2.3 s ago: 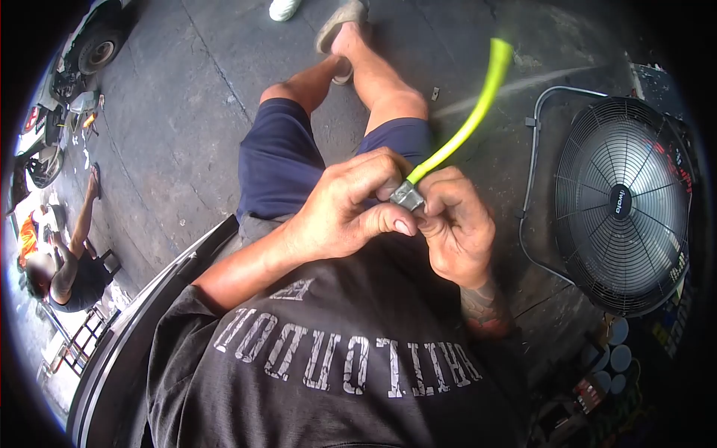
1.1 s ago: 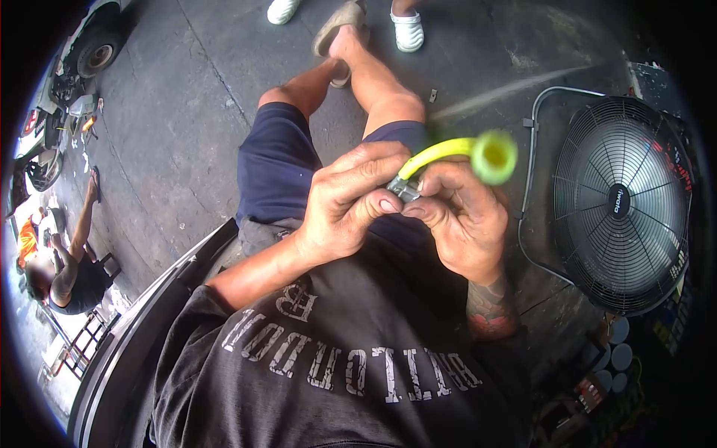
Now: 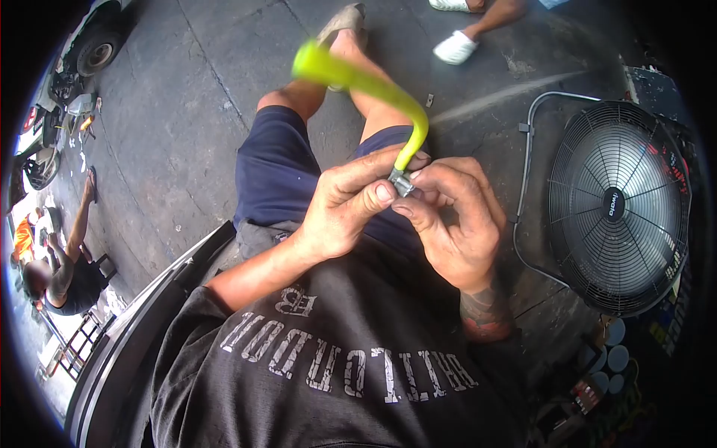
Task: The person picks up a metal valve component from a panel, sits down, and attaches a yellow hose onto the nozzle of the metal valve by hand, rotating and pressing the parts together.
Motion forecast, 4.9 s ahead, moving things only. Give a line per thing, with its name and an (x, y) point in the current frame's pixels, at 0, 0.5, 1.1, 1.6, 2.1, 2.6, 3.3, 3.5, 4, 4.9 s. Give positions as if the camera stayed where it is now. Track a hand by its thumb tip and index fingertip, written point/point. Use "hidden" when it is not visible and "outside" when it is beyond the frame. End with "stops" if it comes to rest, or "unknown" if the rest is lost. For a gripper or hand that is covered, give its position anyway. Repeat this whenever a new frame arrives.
yellow hose: (387, 92) (373, 68) (366, 80) (359, 83) (355, 83) (354, 83) (360, 93) (357, 88) (358, 89) (381, 84)
left hand: (392, 191)/(416, 155) (382, 183)/(428, 170) (385, 188)/(426, 163) (387, 181)/(426, 158) (385, 181)/(418, 158) (380, 181)/(411, 159) (387, 180)/(413, 161) (387, 176)/(413, 156) (393, 178)/(408, 155) (391, 174)/(410, 162)
right hand: (402, 199)/(418, 167) (402, 199)/(425, 166) (398, 199)/(427, 179) (399, 200)/(421, 176) (400, 195)/(422, 172) (395, 194)/(418, 170) (398, 197)/(420, 180) (402, 190)/(423, 164) (403, 193)/(426, 171) (405, 192)/(425, 177)

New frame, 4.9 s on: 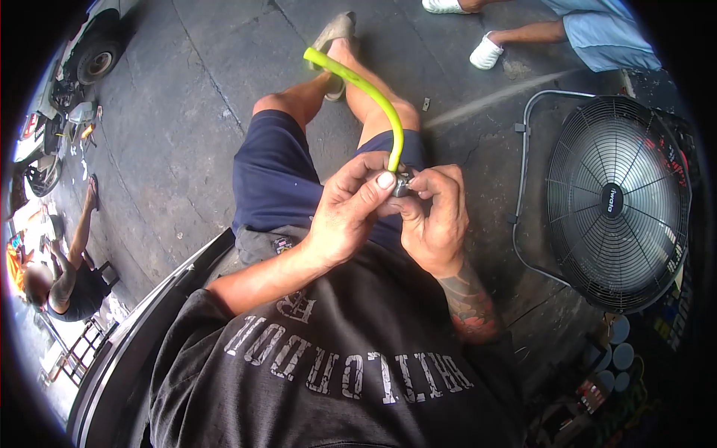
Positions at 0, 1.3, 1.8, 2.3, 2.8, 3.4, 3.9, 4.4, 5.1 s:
yellow hose: (369, 88) (345, 104) (361, 105) (358, 112) (351, 114) (338, 112) (349, 215) (350, 251) (329, 238)
left hand: (381, 176)/(400, 163) (370, 171)/(393, 160) (373, 176)/(396, 175) (374, 176)/(399, 178) (374, 176)/(398, 175) (378, 172)/(392, 159) (392, 195)/(383, 174) (391, 203)/(381, 183) (396, 207)/(389, 187)
right hand: (396, 193)/(415, 178) (391, 194)/(407, 171) (396, 199)/(412, 183) (398, 204)/(416, 183) (397, 207)/(413, 185) (394, 196)/(407, 175) (407, 194)/(406, 177) (414, 188)/(412, 178) (403, 210)/(411, 192)

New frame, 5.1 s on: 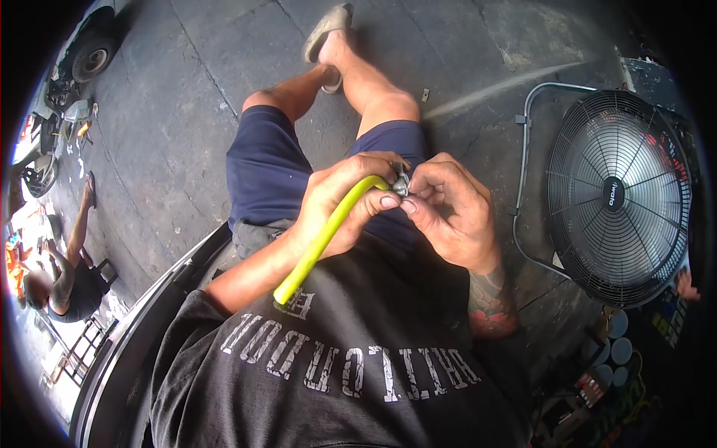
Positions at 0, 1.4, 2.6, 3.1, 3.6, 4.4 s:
yellow hose: (329, 230) (332, 160) (337, 214) (356, 255) (374, 261) (353, 253)
right hand: (406, 200)/(414, 182) (395, 213)/(415, 190) (412, 197)/(417, 182) (416, 195)/(417, 185) (413, 190)/(411, 168) (413, 185)/(402, 187)

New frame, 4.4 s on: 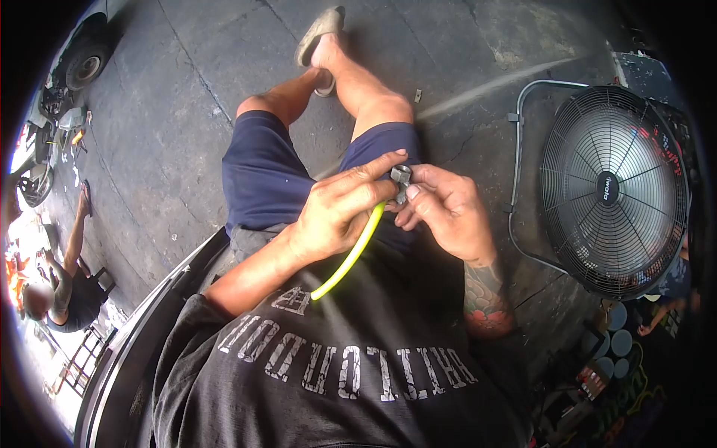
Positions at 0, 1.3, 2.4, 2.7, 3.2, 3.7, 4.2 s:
yellow hose: (353, 255) (341, 237) (365, 260) (352, 249) (345, 246) (360, 261) (333, 231)
right hand: (410, 186)/(399, 189) (414, 193)/(400, 187) (410, 199)/(403, 191) (412, 199)/(398, 189) (409, 199)/(396, 194) (402, 204)/(403, 196) (418, 199)/(399, 191)

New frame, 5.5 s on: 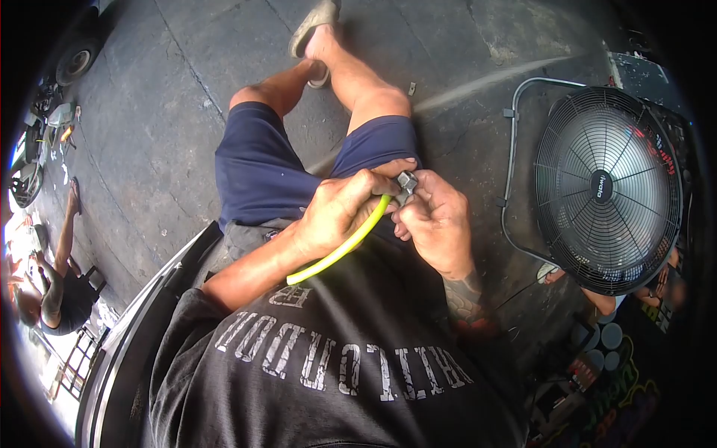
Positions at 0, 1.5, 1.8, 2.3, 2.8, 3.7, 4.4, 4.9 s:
yellow hose: (347, 246) (328, 198) (323, 173) (322, 175) (322, 158) (327, 191) (355, 256) (345, 133)
left hand: (387, 199)/(385, 189) (395, 198)/(391, 188) (389, 190)/(395, 177) (391, 194)/(394, 189) (389, 185)/(391, 187) (396, 197)/(395, 189) (384, 201)/(393, 194) (370, 161)/(391, 176)
right hand: (406, 197)/(402, 196) (418, 199)/(403, 194) (420, 198)/(406, 192) (409, 204)/(408, 175) (420, 201)/(411, 177) (412, 200)/(408, 176) (409, 197)/(415, 163) (420, 207)/(414, 180)

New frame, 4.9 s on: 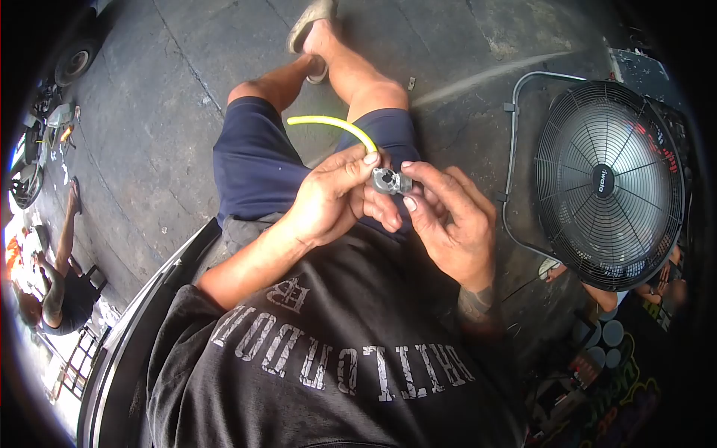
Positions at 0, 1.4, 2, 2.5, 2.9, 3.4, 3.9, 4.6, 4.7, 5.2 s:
metal valve: (391, 181) (389, 180) (388, 189) (387, 197) (388, 194) (389, 199) (379, 193) (376, 180) (380, 178) (398, 170)
yellow hose: (341, 123) (334, 115) (330, 118) (331, 122) (341, 119) (339, 122) (334, 130) (340, 125) (344, 124) (391, 117)
small metal valve lever: hidden hidden hidden hidden hidden (400, 202) (420, 169) hidden hidden hidden
left hand: (367, 151)/(388, 167) (368, 149)/(393, 175) (368, 163)/(391, 169) (374, 168)/(391, 178) (372, 157)/(388, 181) (370, 161)/(389, 183) (360, 161)/(385, 176) (360, 148)/(386, 155) (362, 146)/(386, 153) (383, 170)/(385, 155)
right hand: (418, 197)/(412, 169) (397, 195)/(400, 178) (393, 206)/(401, 188) (402, 203)/(408, 194) (402, 208)/(404, 180) (405, 202)/(401, 184) (422, 179)/(414, 160) (393, 189)/(395, 154) (393, 183)/(396, 151) (402, 184)/(410, 154)

